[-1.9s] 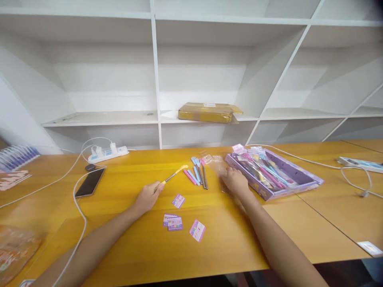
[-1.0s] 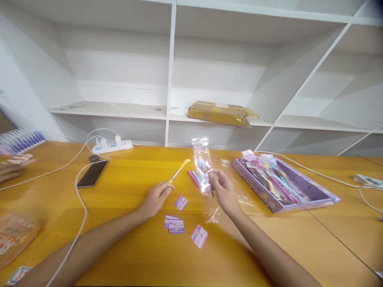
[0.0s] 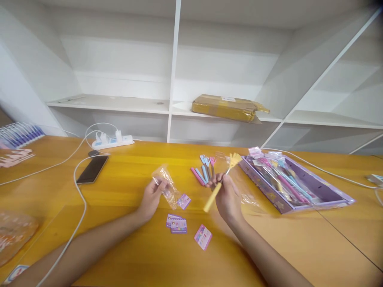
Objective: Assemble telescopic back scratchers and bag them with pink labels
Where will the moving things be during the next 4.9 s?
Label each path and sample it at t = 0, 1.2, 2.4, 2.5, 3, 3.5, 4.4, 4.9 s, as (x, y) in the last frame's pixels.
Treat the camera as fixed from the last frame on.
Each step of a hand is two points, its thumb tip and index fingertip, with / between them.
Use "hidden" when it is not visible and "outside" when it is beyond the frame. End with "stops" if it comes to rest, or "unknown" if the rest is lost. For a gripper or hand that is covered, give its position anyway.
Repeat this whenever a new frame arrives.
yellow back scratcher: (221, 183) (185, 195) (172, 183) (172, 184) (170, 186) (168, 183) (168, 184) (171, 177)
clear plastic bag: (168, 187) (171, 186) (153, 172) (152, 172) (162, 180) (166, 185) (168, 185) (170, 174)
left hand: (166, 181)/(167, 185) (173, 187)/(174, 186) (152, 169)/(158, 170) (152, 168)/(157, 171) (168, 181)/(171, 184) (173, 187)/(175, 190) (178, 192)/(176, 191) (183, 205)/(182, 198)
right hand: (222, 174)/(215, 182) (186, 198)/(182, 193) (191, 198)/(188, 193) (193, 201)/(188, 193) (184, 220)/(185, 197) (179, 234)/(178, 191) (189, 221)/(181, 209) (183, 209)/(184, 211)

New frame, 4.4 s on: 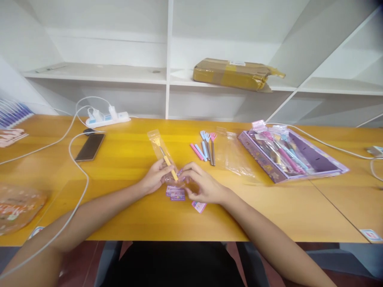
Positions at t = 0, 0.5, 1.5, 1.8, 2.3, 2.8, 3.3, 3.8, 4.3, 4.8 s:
yellow back scratcher: (166, 159) (168, 152) (169, 156) (183, 168) (176, 209) (172, 223) (175, 224) stops
clear plastic bag: (166, 159) (167, 149) (167, 152) (182, 161) (176, 209) (173, 220) (175, 221) stops
pink label card: (181, 173) (181, 173) (181, 173) (181, 173) (181, 173) (181, 178) (189, 169) (189, 168) (183, 167) (181, 164)
left hand: (176, 166)/(173, 165) (180, 177)/(179, 172) (182, 183)/(182, 179) (182, 198)/(183, 196) (170, 162)/(171, 158) (172, 161)/(171, 170) (176, 169)/(176, 174) (177, 168)/(176, 175) (177, 169)/(180, 170) (179, 174)/(181, 170)
right hand: (186, 191)/(179, 181) (181, 181)/(181, 182) (181, 178)/(189, 187) (184, 174)/(182, 175) (173, 207)/(176, 208) (185, 181)/(183, 174) (188, 173)/(182, 169) (189, 169)/(185, 164) (186, 167)/(188, 166) (182, 166)/(186, 164)

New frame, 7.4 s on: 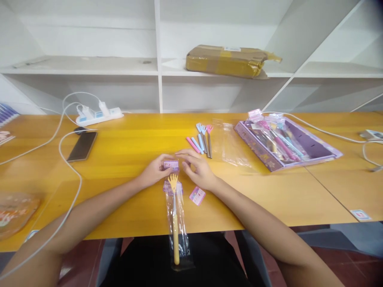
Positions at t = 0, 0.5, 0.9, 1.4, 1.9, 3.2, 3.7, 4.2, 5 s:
yellow back scratcher: (175, 218) (175, 219) (176, 220) (176, 221) (178, 221) (192, 151) (276, 133) (265, 136) (275, 139)
clear plastic bag: (177, 216) (176, 218) (177, 218) (178, 218) (178, 218) (191, 150) (274, 132) (265, 134) (274, 138)
pink label card: (171, 166) (171, 168) (174, 169) (175, 168) (177, 171) (168, 127) (254, 117) (253, 115) (257, 115)
telescopic metal rod with pink claw: (209, 141) (209, 141) (209, 141) (209, 141) (209, 141) hidden hidden hidden (215, 132)
left hand: (174, 168)/(174, 160) (176, 170)/(176, 166) (175, 168)/(177, 168) (175, 171)/(176, 164) (176, 173)/(177, 168) (166, 156)/(166, 157) (168, 159)/(170, 164) (171, 163)/(172, 168) (171, 164)/(174, 172)
right hand: (184, 163)/(174, 157) (184, 169)/(177, 172) (184, 174)/(182, 178) (173, 173)/(183, 174) (183, 176)/(181, 176) (196, 150)/(195, 149) (280, 124)/(279, 128) (257, 119)/(255, 126) (213, 142)/(215, 145)

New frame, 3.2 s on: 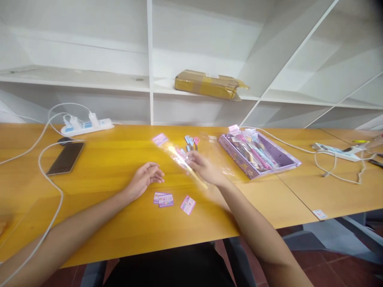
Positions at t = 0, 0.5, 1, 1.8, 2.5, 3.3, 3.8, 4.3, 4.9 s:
yellow back scratcher: (183, 162) (253, 146) (244, 148) (252, 151) stops
clear plastic bag: (181, 161) (251, 144) (244, 146) (251, 149) stops
pink label card: (160, 140) (235, 131) stops
telescopic metal rod with pink claw: hidden hidden hidden (203, 144) (175, 159) (194, 153) (191, 158) stops
pink scratcher handle: (182, 156) (182, 156) (182, 156) (182, 156) (178, 157) (161, 174) (163, 179) stops
left hand: (158, 167)/(158, 168) (160, 170)/(162, 175) (162, 174)/(163, 179) (163, 175)/(165, 183) (164, 178)/(166, 183) (163, 175)/(167, 175) (167, 178)/(168, 177) stops
right hand: (186, 161)/(185, 160) (255, 138)/(255, 142) (236, 134)/(235, 139) (201, 153)/(203, 156) (180, 161)/(184, 161) (189, 151)/(185, 157) (187, 154)/(183, 163) (187, 159)/(180, 167) (185, 164)/(175, 167)

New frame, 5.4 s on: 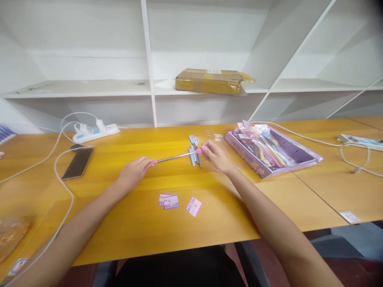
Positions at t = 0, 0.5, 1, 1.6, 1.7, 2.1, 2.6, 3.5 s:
telescopic metal rod with pink claw: (180, 155) (178, 165) (183, 177) (178, 183) (173, 182) (172, 184) (197, 174) (198, 165)
pink scratcher handle: (150, 163) (155, 170) (157, 184) (157, 189) (153, 185) (143, 190) (109, 182) hidden
left hand: (153, 164)/(154, 165) (158, 171)/(158, 173) (158, 186)/(154, 189) (158, 189)/(153, 192) (156, 187)/(154, 188) (162, 187)/(158, 189) (114, 187)/(108, 188) unknown
right hand: (204, 145)/(204, 151) (189, 166)/(190, 156) (207, 175)/(199, 173) (202, 180)/(195, 183) (192, 181)/(189, 183) (179, 184)/(178, 183) (277, 169)/(267, 165) (265, 152)/(265, 148)

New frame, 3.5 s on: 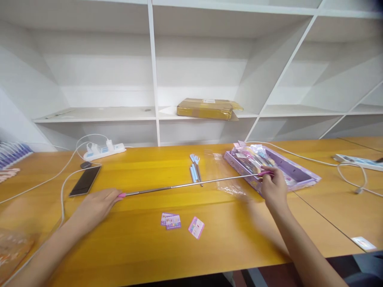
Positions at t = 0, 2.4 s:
right hand: (262, 172)/(261, 168) (276, 171)/(278, 175)

